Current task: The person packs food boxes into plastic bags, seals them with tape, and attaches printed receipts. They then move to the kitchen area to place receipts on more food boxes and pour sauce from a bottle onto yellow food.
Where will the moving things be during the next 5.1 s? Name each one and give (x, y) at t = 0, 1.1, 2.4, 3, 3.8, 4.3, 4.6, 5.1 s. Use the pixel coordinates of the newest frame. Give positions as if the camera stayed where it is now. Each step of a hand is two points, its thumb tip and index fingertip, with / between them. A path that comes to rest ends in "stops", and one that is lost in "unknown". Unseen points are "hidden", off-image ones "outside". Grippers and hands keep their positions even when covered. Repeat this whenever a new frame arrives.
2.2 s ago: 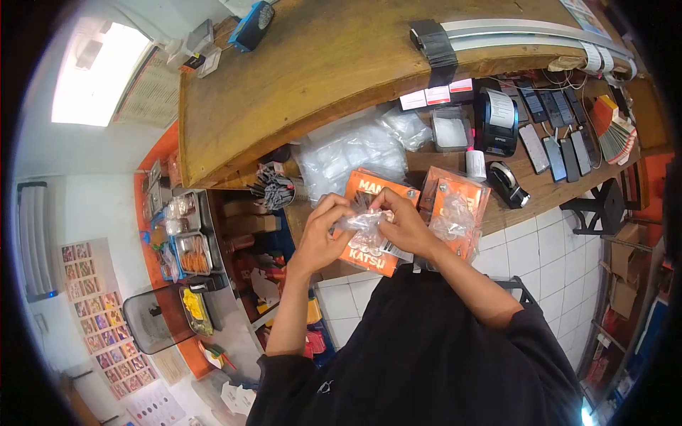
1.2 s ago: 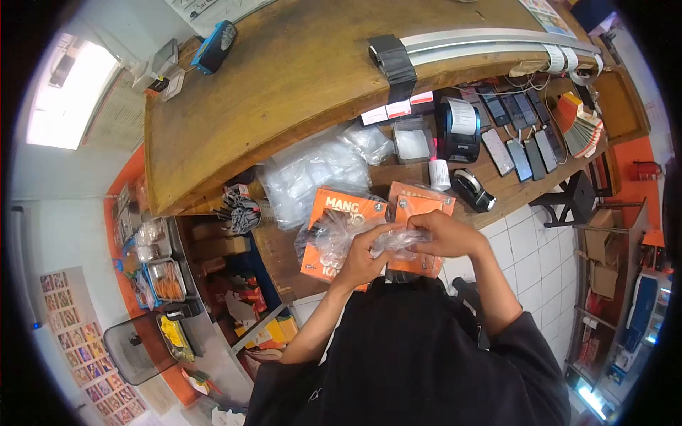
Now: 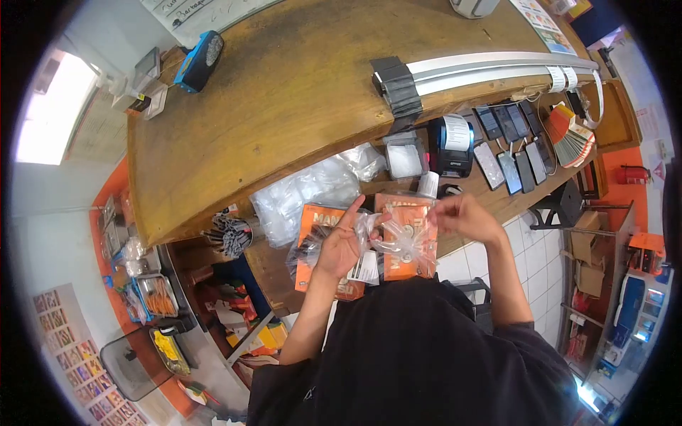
plastic bag of orange food boxes with receipt: (325, 247) (333, 250) (328, 251) (334, 255) (178, 221) (233, 48) (248, 49) (248, 49)
plastic bag of stacked orange and blue food boxes: (407, 236) (413, 241) (411, 242) (407, 241) (550, 131) outside (409, 15) (409, 15)
left hand: (359, 231)/(366, 195) (378, 268)/(384, 256) (381, 267)/(380, 260) (290, 290)/(277, 273) (265, 304)/(268, 290) (250, 316)/(254, 305) (293, 311)/(290, 302) (432, 275)/(417, 262)
right hand: (435, 220)/(431, 221) (394, 261)/(397, 254) (386, 261)/(386, 257) (362, 289)/(368, 274) unknown

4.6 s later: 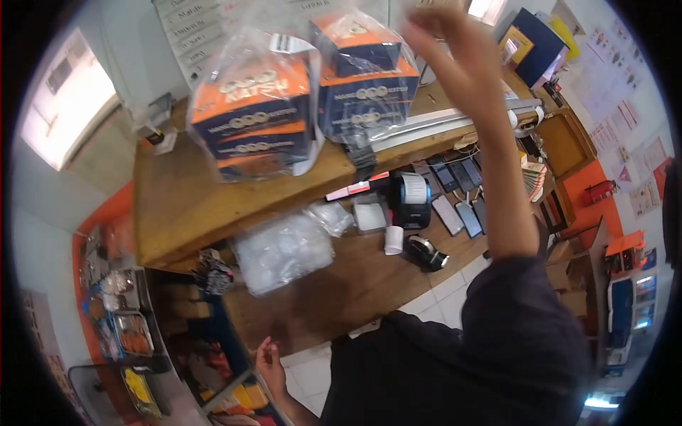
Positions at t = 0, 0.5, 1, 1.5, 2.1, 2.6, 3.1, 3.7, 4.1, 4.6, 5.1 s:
curled scrap of receipt paper: (394, 241) (394, 241) (393, 253) (388, 288) (383, 308) (392, 237) (425, 242) (431, 237) (415, 213) (415, 246) (405, 281)
long printed receipt: (415, 189) (415, 189) (415, 189) (415, 189) (408, 185) (410, 208) (440, 253) (462, 228) (434, 165) (431, 146) (434, 141)
torn-off order ticket: hidden hidden hidden hidden hidden hidden hidden (441, 263) (439, 243) (434, 269) (393, 319)
left hand: (273, 346)/(270, 339) (402, 309)/(387, 300) (381, 254)/(381, 248) (378, 267)/(380, 280) (376, 297)/(381, 294) (409, 228)/(401, 226) (442, 238)/(433, 239) (454, 234)/(441, 214) (434, 203)/(427, 205) (433, 241)/(422, 233) (382, 316)/(380, 308)
right hand: (405, 31)/(411, 20) (428, 206)/(435, 190) (424, 224)/(423, 213) (415, 226)/(410, 222) (421, 206)/(424, 198) (416, 246)/(406, 239) (445, 237)/(437, 234) (469, 213)/(461, 210) (450, 133)/(447, 117) (451, 141)/(447, 131) (447, 186)/(443, 170)

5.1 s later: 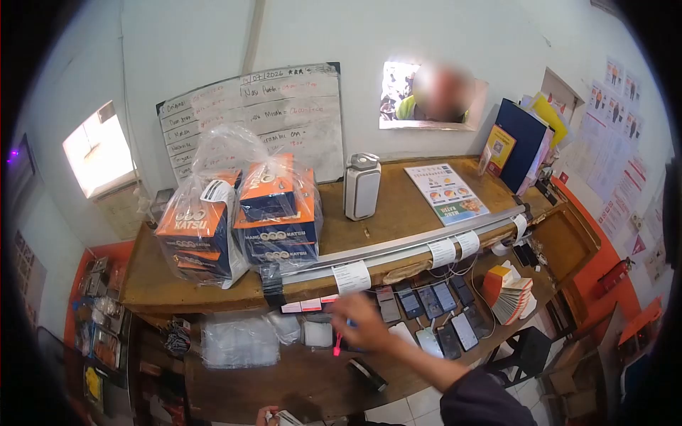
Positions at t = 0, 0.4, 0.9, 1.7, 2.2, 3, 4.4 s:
curled scrap of receipt paper: (302, 394) (290, 413) (302, 414) (294, 410) (288, 404) (302, 381) (239, 410)
torn-off order ticket: (286, 420) (319, 422) (326, 405) (313, 394) (304, 388) (321, 359) (232, 381)
short printed receipt: (469, 244) (469, 244) (469, 244) (469, 244) (469, 244) (489, 243) hidden
left hand: (274, 413)/(277, 407) (304, 412)/(300, 405) (319, 414)/(319, 406) (308, 406)/(306, 396) (299, 402)/(298, 390) (314, 381)/(313, 364) (248, 404)/(228, 386)
right hand: (336, 323)/(331, 308) (312, 411)/(303, 403) (326, 388)/(317, 379) (399, 298)/(398, 295) (462, 268)/(464, 266) (494, 231)/(495, 225) (395, 298)/(395, 292)

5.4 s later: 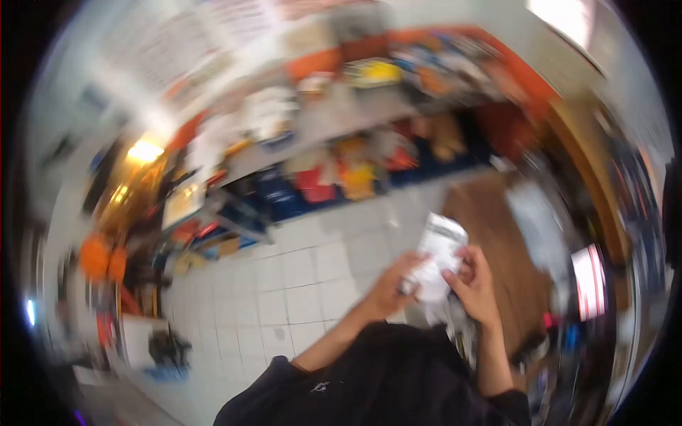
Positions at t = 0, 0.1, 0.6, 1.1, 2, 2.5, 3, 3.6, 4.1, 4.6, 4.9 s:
curled scrap of receipt paper: hidden hidden hidden hidden hidden hidden (157, 218) (260, 164) (473, 117) hidden hidden
torn-off order ticket: (437, 256) (361, 250) (214, 243) (130, 204) (91, 191) (90, 192) hidden hidden hidden hidden hidden
left hand: (418, 285)/(427, 257) (348, 281)/(351, 255) (194, 318)/(206, 323) (169, 278)/(174, 276) (147, 280)/(148, 276) (142, 269)/(144, 266) (156, 218)/(158, 214) (258, 164)/(268, 151) (305, 135)/(309, 130) (248, 134)/(245, 132) (261, 120)/(258, 119)
right hand: (447, 272)/(456, 255) (373, 256)/(370, 238) (218, 244)/(211, 227) (134, 204)/(127, 194) (91, 186)/(93, 181) (91, 190)/(90, 187) (155, 221)/(161, 218) (257, 170)/(261, 166) (466, 117)/(469, 112) (297, 110)/(297, 110) (258, 118)/(261, 121)

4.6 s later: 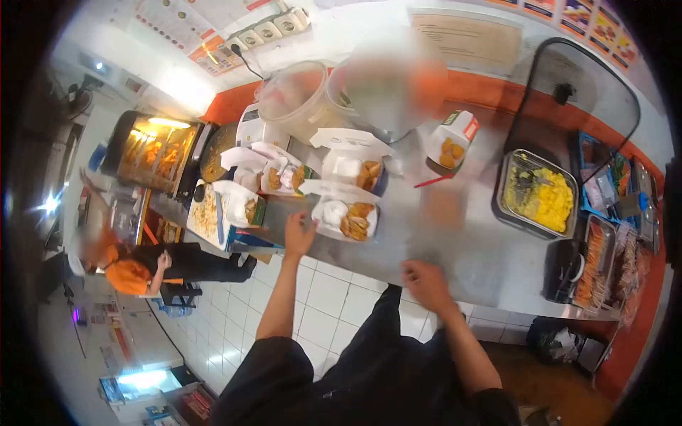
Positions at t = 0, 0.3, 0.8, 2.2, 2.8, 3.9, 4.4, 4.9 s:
open box of rice and sliced katsu: (346, 217) (346, 217) (349, 217) (413, 214) stops
open box of rice and browned chicken: (355, 170) (355, 170) (355, 170) (345, 192) (360, 194) (373, 200) stops
small order slip: (334, 213) (345, 224) (419, 251) stops
left hand: (309, 221)/(305, 212) (335, 233)/(330, 226) (320, 217)/(318, 209) (363, 218)/(362, 213) (385, 212)/(385, 205) (410, 308)/(407, 294) (394, 338)/(394, 329) (388, 336)/(389, 331)
right hand: (405, 277)/(405, 267) (329, 236)/(335, 232) (427, 246)/(436, 236) (429, 264)/(436, 247) (437, 269)/(440, 255) (616, 313)/(619, 318) (624, 282)/(621, 282) (610, 319)/(608, 319)

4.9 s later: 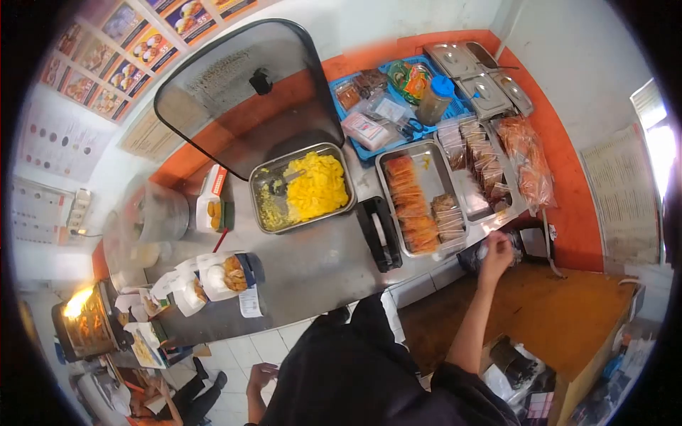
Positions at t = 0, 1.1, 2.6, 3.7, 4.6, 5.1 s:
small clear zip bag: (485, 251) (347, 259) outside outside outside outside
left hand: (275, 372)/(276, 367) (334, 283)/(333, 266) outside outside outside outside
right hand: (493, 235)/(492, 236) (373, 272)/(371, 259) outside outside outside unknown

